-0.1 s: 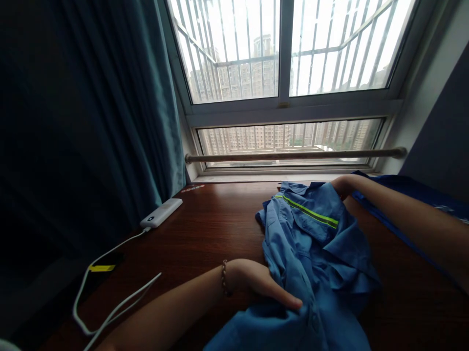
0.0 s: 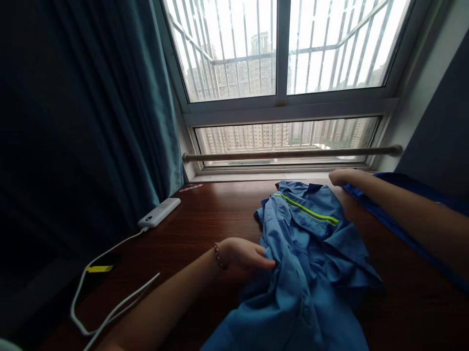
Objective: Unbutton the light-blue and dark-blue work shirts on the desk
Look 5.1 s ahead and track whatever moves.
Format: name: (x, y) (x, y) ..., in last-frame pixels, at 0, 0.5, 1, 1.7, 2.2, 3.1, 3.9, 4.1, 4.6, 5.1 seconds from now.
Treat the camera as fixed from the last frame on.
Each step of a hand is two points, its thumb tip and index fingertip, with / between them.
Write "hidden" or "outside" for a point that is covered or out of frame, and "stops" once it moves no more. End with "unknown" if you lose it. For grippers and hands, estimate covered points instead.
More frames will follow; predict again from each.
light-blue work shirt with neon stripe: (308, 271) (307, 274) (331, 268) (317, 258) (311, 261) (310, 264) stops
left hand: (278, 261)/(276, 276) (279, 240)/(275, 220) (278, 250)/(281, 233) (242, 215)/(243, 216) (272, 199)/(270, 201) (271, 196)/(269, 198) (274, 201)/(270, 200) stops
right hand: (323, 169)/(326, 176) (281, 266)/(275, 241) (330, 209)/(329, 206) (277, 212)/(277, 215) (274, 211)/(275, 215) (277, 207)/(272, 203) (274, 204)/(276, 207) stops

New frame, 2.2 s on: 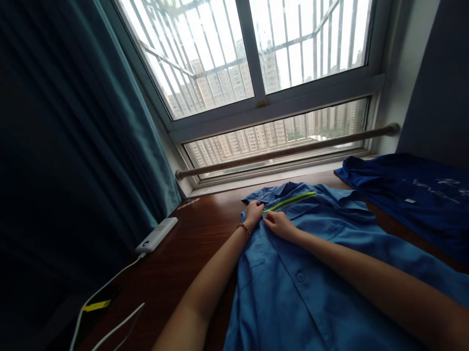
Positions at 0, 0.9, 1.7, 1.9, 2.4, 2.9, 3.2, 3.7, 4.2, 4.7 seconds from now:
right hand: (266, 218)/(268, 222) (270, 213)/(264, 210) (266, 211)/(269, 213) (265, 211)/(268, 212) (266, 211)/(268, 212) (267, 212)/(267, 213) (266, 212)/(267, 213) (266, 212)/(265, 210) stops

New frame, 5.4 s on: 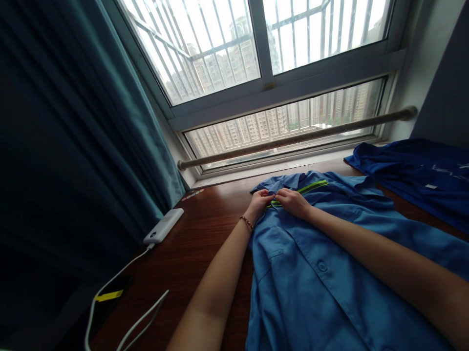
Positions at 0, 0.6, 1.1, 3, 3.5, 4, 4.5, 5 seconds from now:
left hand: (277, 197)/(271, 195) (278, 196)/(279, 195) (273, 195)/(273, 192) (296, 201)/(292, 201) (283, 194)/(280, 198) (284, 198)/(282, 196) (287, 200)/(285, 195) (289, 199)/(286, 199)
right hand: (278, 199)/(278, 202) (281, 195)/(280, 191) (279, 196)/(275, 196) (289, 177)/(289, 179) (284, 195)/(282, 187) (286, 203)/(284, 201) (287, 202)/(287, 205) (290, 201)/(290, 204)

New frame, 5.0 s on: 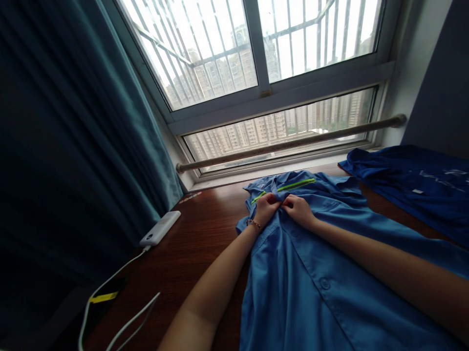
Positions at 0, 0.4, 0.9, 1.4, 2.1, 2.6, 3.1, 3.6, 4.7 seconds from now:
left hand: (282, 203)/(280, 203) (279, 199)/(281, 199) (287, 208)/(287, 201) (292, 209)/(285, 212) (291, 200)/(288, 208) (299, 211)/(297, 208) (287, 204)/(284, 205) (288, 207)/(284, 206) (287, 205)/(293, 203)
right hand: (284, 205)/(283, 207) (285, 205)/(282, 205) (284, 203)/(288, 208) (291, 195)/(292, 197) (305, 180)/(308, 181) (294, 190)/(294, 184) (292, 208)/(288, 205) (292, 208)/(288, 209) (294, 205)/(293, 206)

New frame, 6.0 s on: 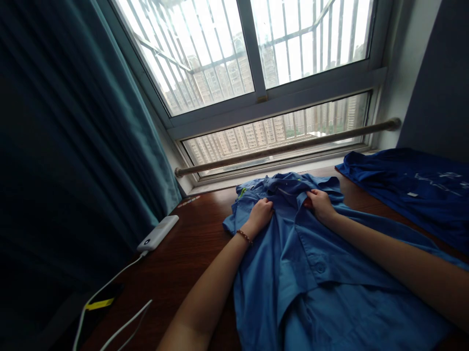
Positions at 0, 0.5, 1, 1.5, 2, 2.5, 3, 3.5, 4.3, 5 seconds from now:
left hand: (272, 209)/(273, 210) (306, 221)/(302, 222) (288, 210)/(285, 212) (289, 209)/(284, 215) (288, 213)/(290, 212) (293, 212)/(293, 210) (292, 213)/(290, 210) (295, 211)/(289, 211) (268, 210)/(272, 211) (301, 218)/(295, 215)
right hand: (304, 192)/(305, 194) (303, 192)/(306, 190) (289, 217)/(282, 215) (289, 215)/(286, 218) (290, 210)/(288, 211) (290, 209)/(288, 213) (291, 210)/(288, 213) (294, 206)/(291, 211) (304, 194)/(304, 198) (309, 190)/(308, 192)

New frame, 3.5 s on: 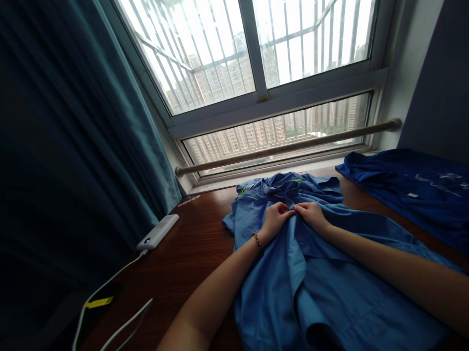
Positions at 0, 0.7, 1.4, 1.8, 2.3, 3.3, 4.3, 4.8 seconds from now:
left hand: (295, 211)/(290, 211) (268, 209)/(273, 211) (301, 218)/(295, 214) (297, 217)/(293, 216) (288, 211)/(287, 210) (291, 212)/(291, 209) (289, 208)/(287, 214) (250, 198)/(254, 203)
right hand: (295, 206)/(291, 210) (305, 193)/(304, 198) (309, 190)/(309, 192) (306, 190)/(309, 188) (292, 215)/(285, 215) (294, 208)/(294, 211) (310, 191)/(311, 200) (311, 190)/(311, 199)

